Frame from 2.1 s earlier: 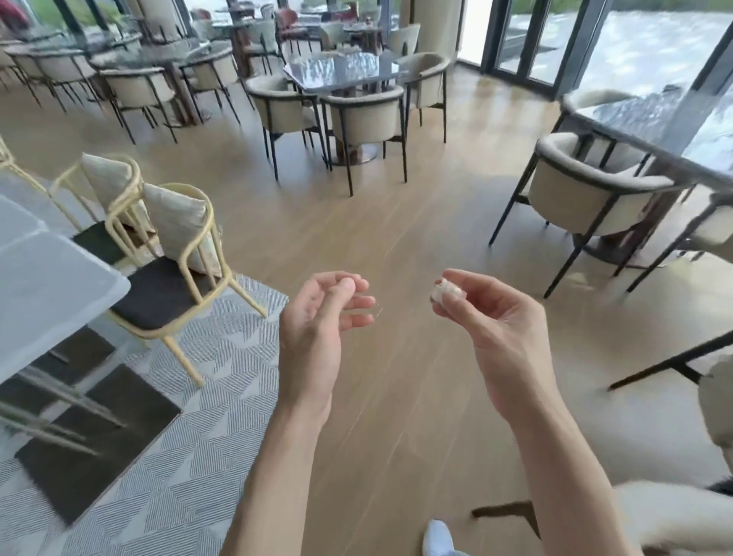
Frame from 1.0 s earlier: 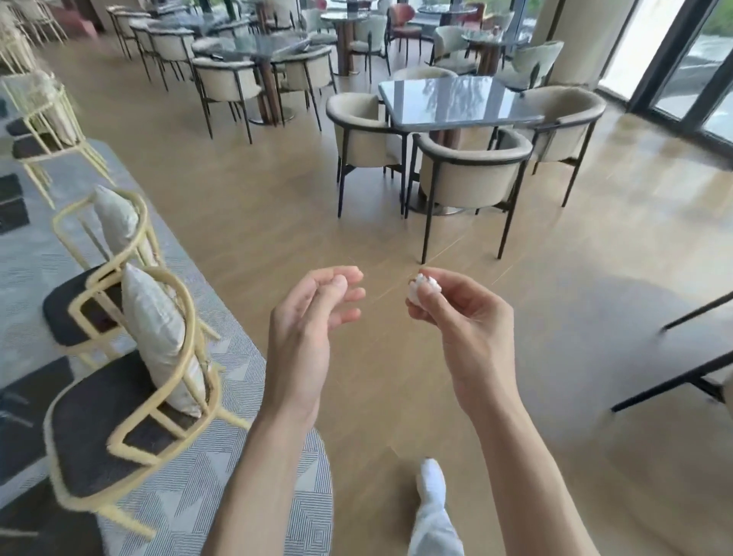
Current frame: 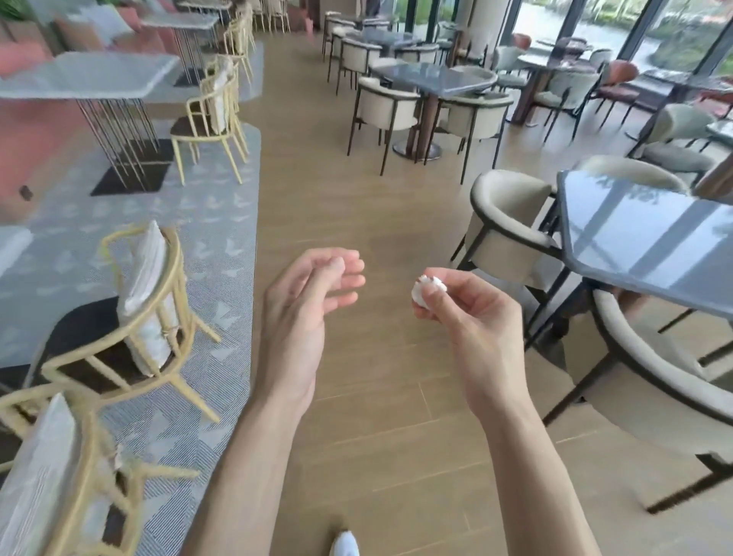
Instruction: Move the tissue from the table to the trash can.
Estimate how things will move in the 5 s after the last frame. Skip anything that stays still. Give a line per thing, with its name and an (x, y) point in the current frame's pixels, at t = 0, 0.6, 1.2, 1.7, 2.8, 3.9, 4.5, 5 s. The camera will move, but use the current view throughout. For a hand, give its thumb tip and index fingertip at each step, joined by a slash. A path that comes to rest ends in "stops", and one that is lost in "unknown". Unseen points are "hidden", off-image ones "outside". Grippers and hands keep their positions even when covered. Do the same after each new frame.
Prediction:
crumpled white tissue: (427, 291) (436, 127) (426, 76) (393, 37) (346, 28) (339, 12) (327, 3) (328, 0)
left hand: (335, 266)/(356, 264) (386, 111)/(393, 112) (393, 63)/(396, 66) (367, 25)/(372, 26) (330, 16)/(333, 17) (325, 3)/(328, 4) outside outside
right hand: (427, 286)/(422, 283) (437, 124)/(435, 123) (425, 73)/(425, 73) (393, 36)/(393, 34) (345, 27)/(345, 27) (338, 11)/(338, 11) (327, 2)/(327, 3) outside

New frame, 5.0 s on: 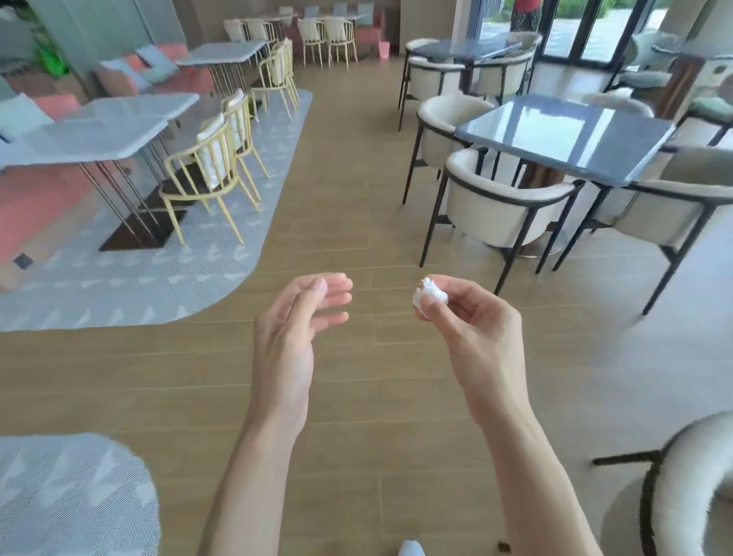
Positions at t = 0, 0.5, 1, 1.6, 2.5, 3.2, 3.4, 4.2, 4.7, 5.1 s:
crumpled white tissue: (428, 296) (400, 156) (388, 85) (383, 44) (382, 26) (374, 16) (373, 13) outside (374, 4) outside
left hand: (318, 287)/(344, 286) (345, 145)/(359, 144) (350, 72)/(360, 73) (360, 36)/(365, 37) (362, 19)/(366, 17) (362, 10)/(365, 9) (363, 5)/(366, 6) outside outside outside
right hand: (427, 292)/(423, 288) (398, 156)/(397, 152) (388, 86)/(386, 83) (382, 44)/(381, 43) (381, 27)/(380, 26) (374, 16)/(373, 16) (372, 13)/(372, 13) outside (374, 3)/(374, 3) outside

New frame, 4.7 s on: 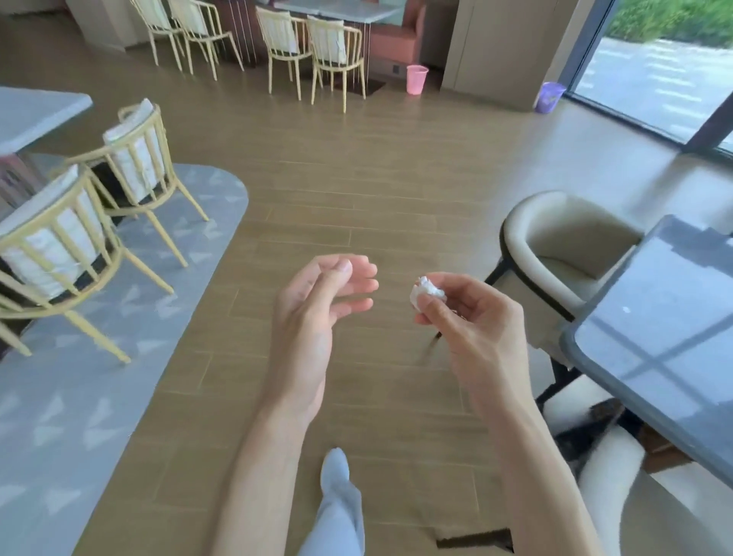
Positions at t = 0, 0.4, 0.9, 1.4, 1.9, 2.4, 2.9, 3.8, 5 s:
crumpled white tissue: (426, 293) (436, 109) (457, 42) (432, 23) outside outside outside outside (431, 4)
left hand: (343, 268)/(367, 269) (382, 79)/(395, 85) (421, 24)/(428, 30) (407, 5)/(413, 10) outside outside outside outside outside
right hand: (422, 291)/(420, 287) (434, 108)/(431, 105) (455, 43)/(454, 42) (430, 25)/(429, 22) outside outside outside outside (430, 4)/(430, 4)

